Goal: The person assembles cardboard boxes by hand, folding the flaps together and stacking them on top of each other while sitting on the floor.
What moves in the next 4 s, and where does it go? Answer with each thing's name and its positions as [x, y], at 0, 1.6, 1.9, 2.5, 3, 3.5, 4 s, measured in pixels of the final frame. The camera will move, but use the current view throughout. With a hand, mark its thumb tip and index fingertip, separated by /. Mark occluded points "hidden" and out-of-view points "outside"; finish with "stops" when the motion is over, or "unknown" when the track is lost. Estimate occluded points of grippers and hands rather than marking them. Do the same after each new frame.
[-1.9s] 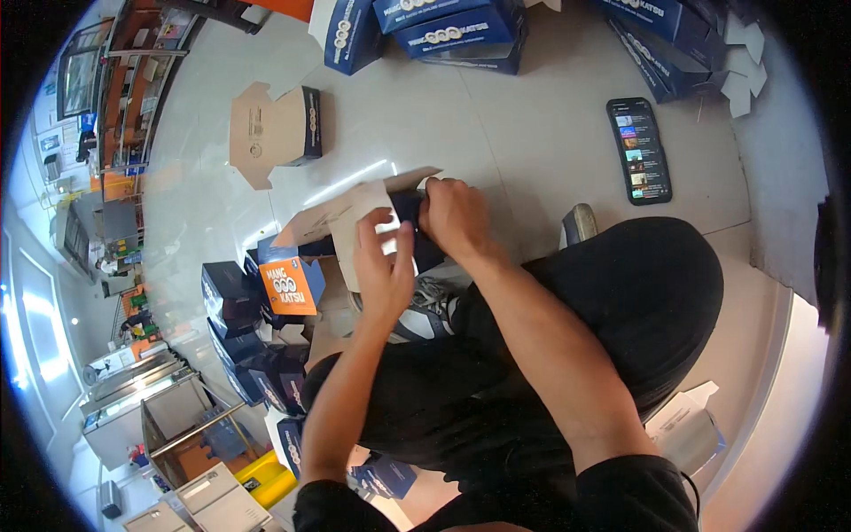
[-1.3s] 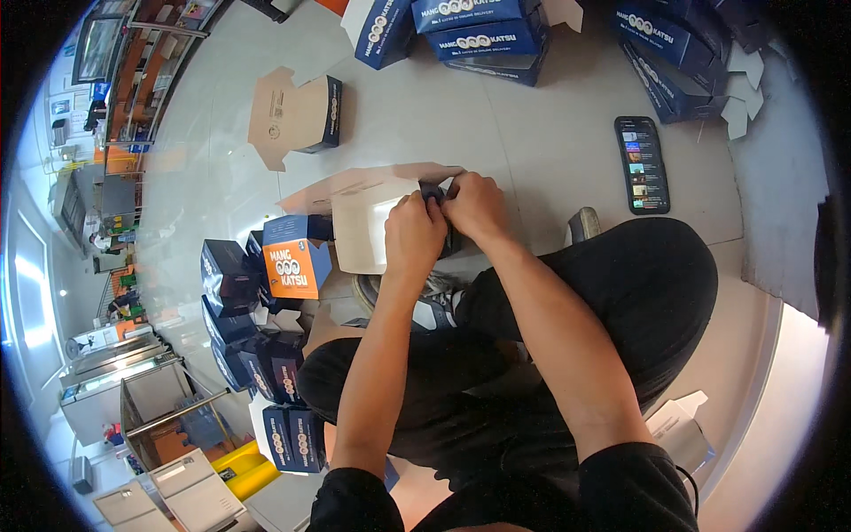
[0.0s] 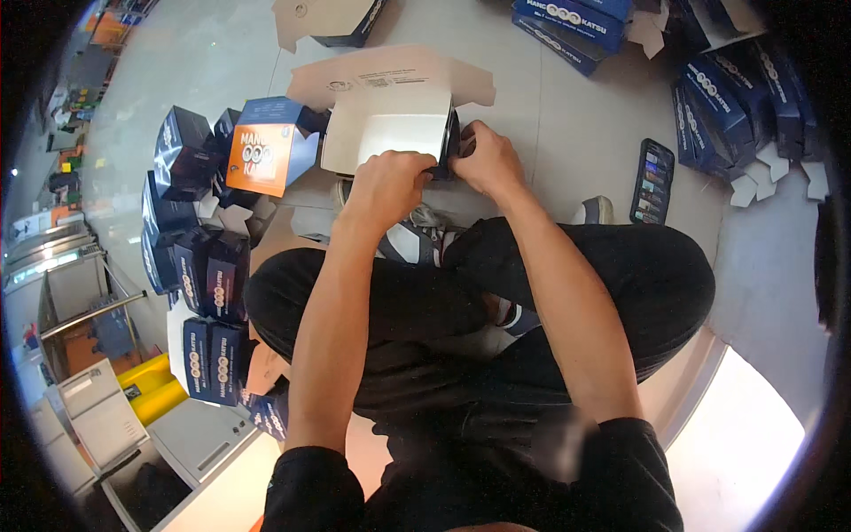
stack of open navy cardboard boxes: [391, 122] [395, 111] [411, 115] [434, 116] [475, 104] [457, 106] [457, 106]
navy cardboard box with orange lid: [271, 146] [271, 146] [271, 146] [271, 146] [269, 136] [269, 129] [428, 103]
left hand: [425, 175]/[429, 167] [372, 117]/[361, 114] [358, 138]/[347, 121] [383, 141]/[377, 129] [303, 170]/[289, 120] [210, 156]/[215, 140] outside
right hand: [455, 160]/[468, 138] [452, 121]/[471, 126] [476, 124]/[482, 127] [509, 126]/[511, 127] [539, 116]/[564, 108] [505, 110]/[525, 86] [534, 78]/[544, 38]

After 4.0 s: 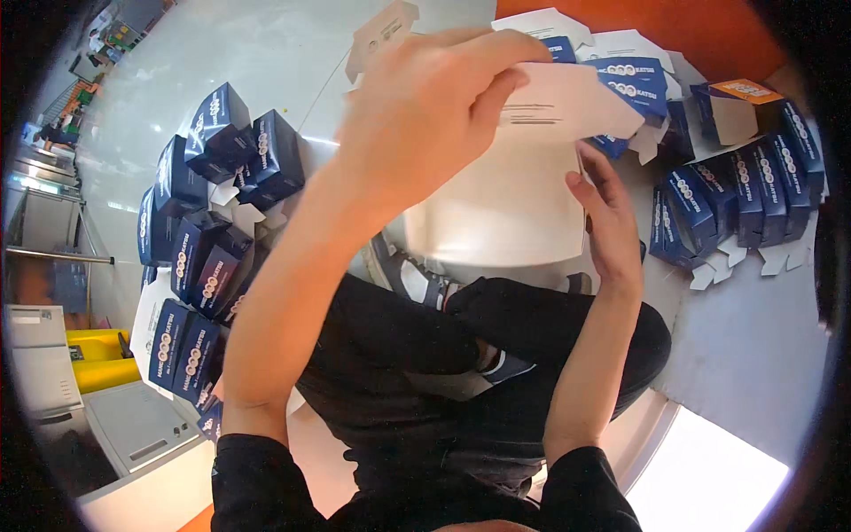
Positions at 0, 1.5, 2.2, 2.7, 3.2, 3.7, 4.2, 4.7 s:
stack of open navy cardboard boxes: [499, 179] [499, 179] [499, 179] [499, 179] [519, 209] [512, 208] [504, 212] [499, 225]
navy cardboard box with orange lid: [499, 173] [332, 118] [505, 154] [479, 168] [458, 163] [449, 161] [449, 157] [432, 161]
left hand: [506, 68]/[518, 53] [259, 135]/[243, 116] [451, 163]/[448, 156] [448, 171]/[444, 137] [502, 213]/[524, 189] [487, 217]/[503, 200] [472, 217]/[494, 201] [494, 171]/[472, 173]
right hand: [568, 173]/[577, 143] [532, 177]/[534, 142] [570, 169]/[567, 158] [537, 187]/[528, 182] [521, 191]/[527, 173] [505, 201]/[514, 179] [492, 205]/[501, 189] [493, 212]/[496, 197]

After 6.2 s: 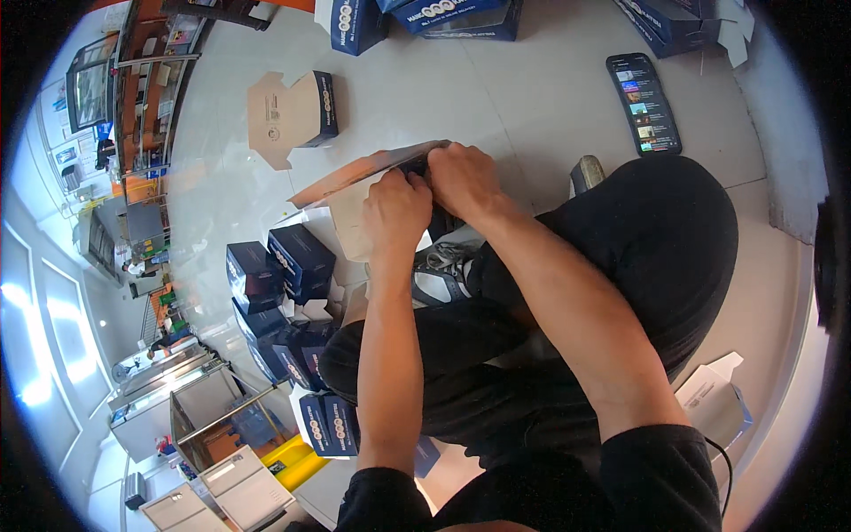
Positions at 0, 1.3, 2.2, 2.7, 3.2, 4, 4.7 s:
stack of open navy cardboard boxes: [439, 219] [420, 238] [421, 228] [427, 228] hidden hidden hidden
navy cardboard box with orange lid: [370, 199] [424, 196] [426, 187] [417, 173] [423, 175] [404, 168] [410, 160]
navy cardboard box with orange lid: [254, 274] [254, 274] [254, 274] [254, 274] [254, 274] [250, 271] [243, 291]
left hand: [413, 175]/[402, 187] [366, 203]/[369, 204] [364, 197]/[369, 199] [376, 197]/[374, 198] [382, 192]/[386, 198] [250, 277]/[251, 285] [195, 331]/[203, 320]
right hand: [433, 175]/[442, 175] [438, 151]/[454, 145] [444, 140]/[459, 132] [454, 138]/[461, 131] [445, 127]/[460, 121] [450, 136]/[467, 129] [459, 124]/[475, 110]

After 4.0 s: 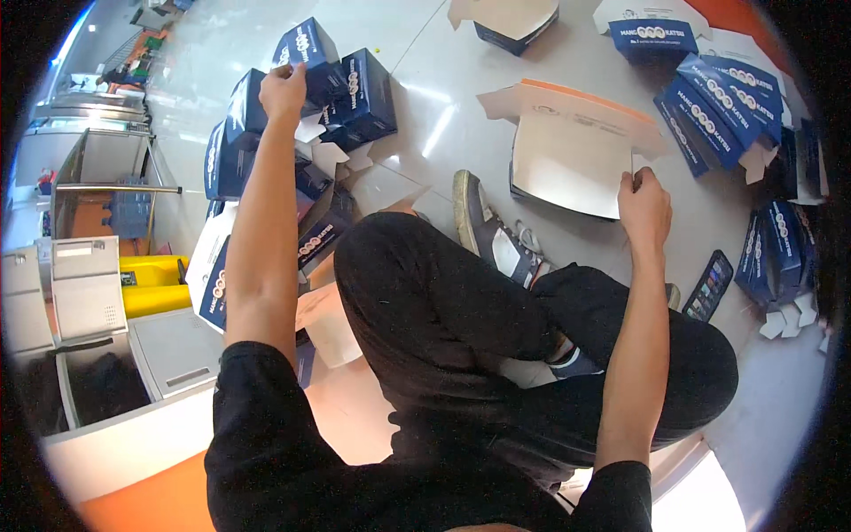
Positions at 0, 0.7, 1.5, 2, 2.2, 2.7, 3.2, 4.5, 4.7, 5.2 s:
navy cardboard box with orange lid: [572, 149] [589, 153] [597, 189] [604, 225] [604, 225] [604, 225] [604, 225] [634, 207] [630, 199] [621, 193]
navy cardboard box with orange lid: [308, 60] [308, 67] [635, 267] [608, 199] [608, 178] [612, 162] [598, 140] [592, 131] [599, 130] [561, 125]
left hand: [305, 64]/[292, 72] [212, 55]/[230, 54] [470, 116]/[480, 85] [549, 195]/[545, 175] [558, 172]/[548, 156] [559, 173]/[555, 160] [542, 177]/[536, 165] [622, 206]/[644, 189] [618, 199]/[636, 184] [598, 199]/[619, 189]
right hand: [629, 177]/[634, 185] [643, 181]/[651, 183] [722, 347]/[750, 150] [659, 243]/[671, 135] [652, 218]/[669, 128] [641, 195]/[683, 129] [646, 163]/[664, 144] [636, 169]/[632, 149] [629, 176]/[640, 161] [618, 181]/[631, 166]

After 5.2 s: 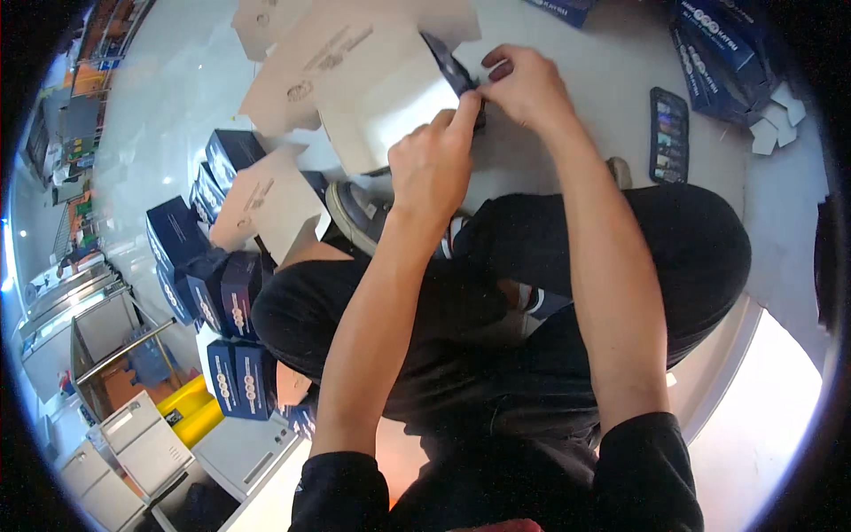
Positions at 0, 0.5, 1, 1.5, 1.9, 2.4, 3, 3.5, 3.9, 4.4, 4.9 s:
navy cardboard box with orange lid: [372, 86] [375, 73] [365, 92] [387, 90] [396, 109] [391, 116] [388, 110] [382, 98] [382, 105] [381, 108] [391, 108]
left hand: [457, 128]/[472, 102] [448, 123]/[457, 102] [462, 122]/[454, 116] [424, 104]/[458, 83] [426, 103]/[441, 92] [421, 113]/[437, 102] [437, 100]/[448, 103] [343, 132]/[315, 117] [341, 148]/[319, 139] [325, 138]/[313, 129] [334, 137]/[329, 137]
right hand: [478, 91]/[487, 65] [467, 97]/[477, 77] [466, 108]/[471, 96] [471, 120]/[475, 94] [467, 105]/[473, 77] [464, 109]/[474, 90] [471, 103]/[478, 98] [443, 113]/[468, 115] [462, 113]/[467, 115] [466, 121]/[470, 122] [478, 116]/[483, 115]

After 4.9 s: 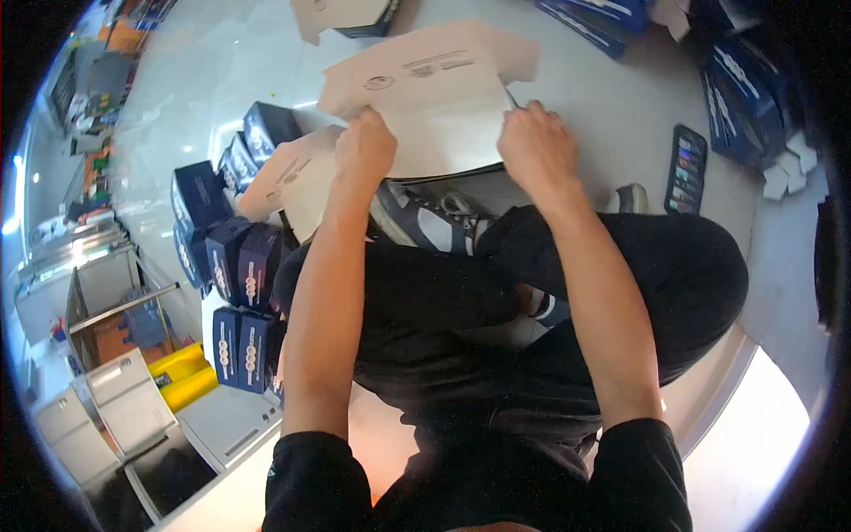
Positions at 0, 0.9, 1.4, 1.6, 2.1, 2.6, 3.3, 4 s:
navy cardboard box with orange lid: [439, 109] [481, 159] [481, 159] [481, 159] [481, 159] [481, 159] hidden hidden
navy cardboard box with tan interior: [295, 180] [293, 105] [491, 40] [468, 60] [456, 72] [438, 81] [430, 93] [433, 95]
left hand: [381, 126]/[375, 126] [162, 170]/[168, 151] outside [387, 78]/[322, 84] [403, 112]/[386, 105] [383, 112]/[361, 96] [478, 159]/[517, 120] [497, 169]/[509, 129]
right hand: [520, 130]/[523, 130] [408, 162]/[432, 56] [560, 76]/[597, 50] [545, 89]/[574, 79] [540, 79]/[554, 90] [524, 91]/[523, 104] [522, 127]/[526, 90] [515, 141]/[523, 120]

